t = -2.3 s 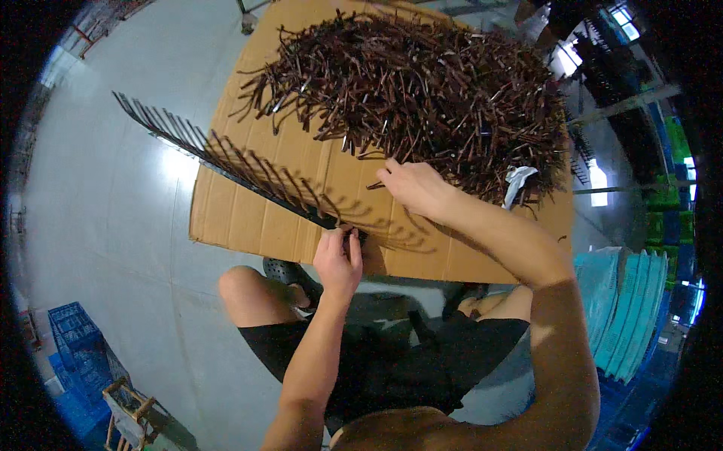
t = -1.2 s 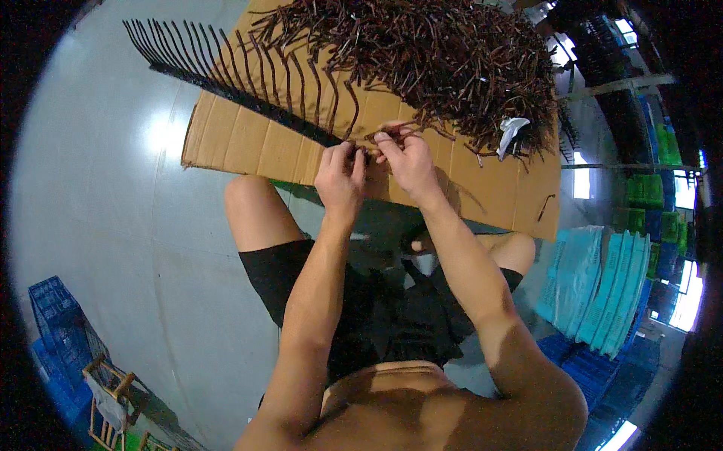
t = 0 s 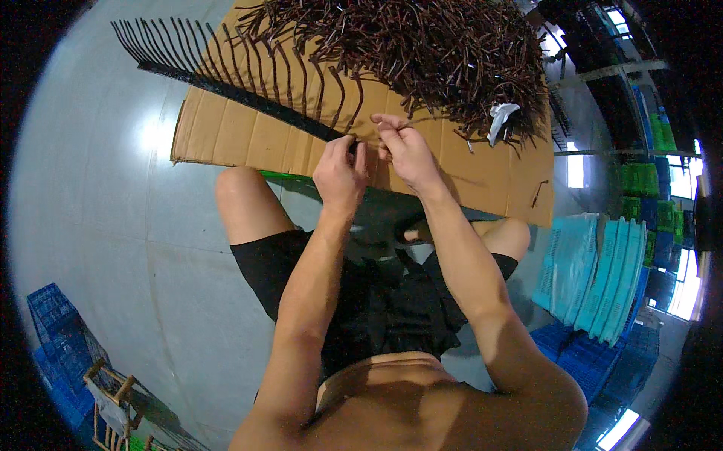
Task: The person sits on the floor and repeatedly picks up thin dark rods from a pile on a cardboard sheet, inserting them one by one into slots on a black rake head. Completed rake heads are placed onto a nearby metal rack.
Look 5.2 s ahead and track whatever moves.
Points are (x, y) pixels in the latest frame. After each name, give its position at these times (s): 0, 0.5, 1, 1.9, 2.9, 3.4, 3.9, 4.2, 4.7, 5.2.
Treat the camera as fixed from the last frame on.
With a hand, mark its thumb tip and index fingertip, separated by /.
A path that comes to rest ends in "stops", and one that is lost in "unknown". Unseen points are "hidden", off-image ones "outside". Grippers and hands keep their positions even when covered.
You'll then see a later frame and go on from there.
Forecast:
black toothed rake bar: (242, 97) (241, 97) (243, 93) (389, 150) (558, 148) (553, 127) (542, 111) (537, 109) (538, 108) (540, 98)
thin bent brown rod: (395, 125) (391, 117) (373, 107) (510, 164) (527, 232) (518, 195) (500, 176) (527, 191) (532, 185) hidden
left hand: (362, 145)/(351, 138) (359, 143)/(353, 142) (353, 152)/(342, 142) (241, 113)/(244, 109) (486, 233)/(495, 219) (417, 185)/(422, 169) (415, 190)/(418, 176) (422, 185)/(427, 172) (422, 185)/(426, 173) (428, 184)/(429, 172)
right hand: (382, 124)/(373, 122) (365, 132)/(369, 128) (350, 139)/(357, 136) (404, 179)/(391, 177) (539, 154)/(539, 154) (537, 125)/(535, 127) (532, 106)/(526, 103) (530, 107)/(523, 103) (538, 145)/(531, 140) (570, 177)/(568, 179)

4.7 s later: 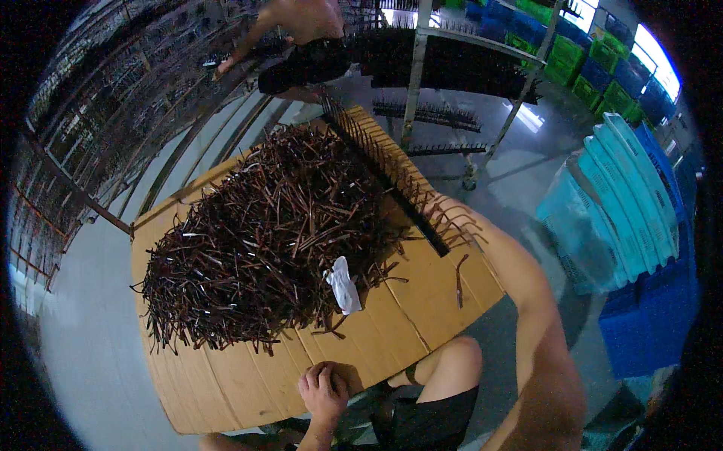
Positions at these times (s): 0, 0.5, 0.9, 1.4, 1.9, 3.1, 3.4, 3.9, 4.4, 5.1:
black toothed rake bar: hidden hidden hidden hidden hidden outside outside outside (141, 123) (292, 390)
left hand: (335, 378)/(328, 369) (342, 370)/(334, 362) (343, 367)/(335, 362) (346, 378)/(338, 365) (348, 344)/(340, 338) outside outside outside (40, 272)/(50, 263) (179, 388)/(180, 385)
right hand: (442, 196)/(432, 199) (493, 196)/(494, 198) (358, 343)/(359, 338) (324, 318)/(328, 314) (341, 82)/(345, 98) (532, 354)/(524, 363) (518, 350)/(516, 363) (525, 327)/(520, 341) (251, 234)/(259, 199) (302, 423)/(297, 414)

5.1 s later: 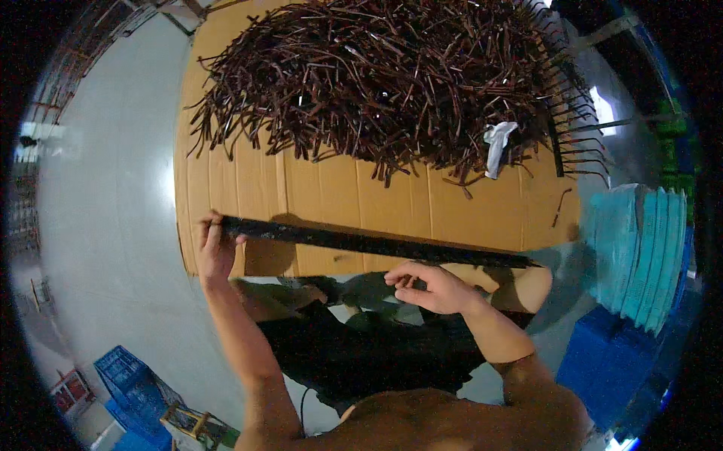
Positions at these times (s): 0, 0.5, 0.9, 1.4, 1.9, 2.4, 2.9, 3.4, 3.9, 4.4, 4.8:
black toothed rake bar: (378, 246) (384, 192) (394, 201) (393, 209) (391, 201) (406, 206) (407, 205) (405, 206) (407, 202) (385, 205) (356, 200)
left hand: (213, 220)/(216, 215) (247, 204)/(249, 198) (256, 208)/(251, 200) (287, 245)/(264, 237) (270, 206)/(269, 198) (294, 219)/(290, 215) (294, 219)/(293, 216) (276, 215)/(276, 212) (278, 208)/(274, 208) (255, 205)/(252, 209) (237, 214)/(234, 213)
right hand: (398, 293)/(390, 280) (418, 205)/(422, 170) (436, 201)/(437, 196) (351, 125)/(357, 64) (363, 104)/(346, 57) (346, 150)/(310, 139) (351, 130)/(306, 119) (351, 127)/(323, 111) (358, 97)/(351, 82) (364, 97)/(354, 93) (243, 134)/(243, 114)

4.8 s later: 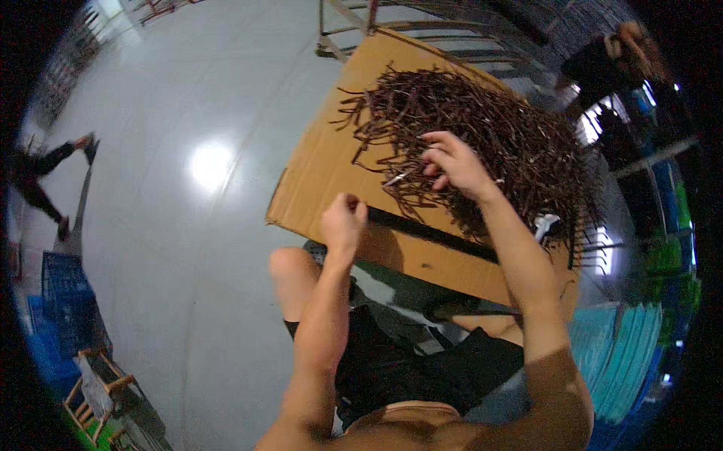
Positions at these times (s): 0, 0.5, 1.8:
left hand: (361, 202)/(354, 201) (363, 206)/(353, 205) (376, 202)/(366, 198)
right hand: (429, 151)/(424, 139) (412, 178)/(409, 170) (399, 182)/(401, 177)

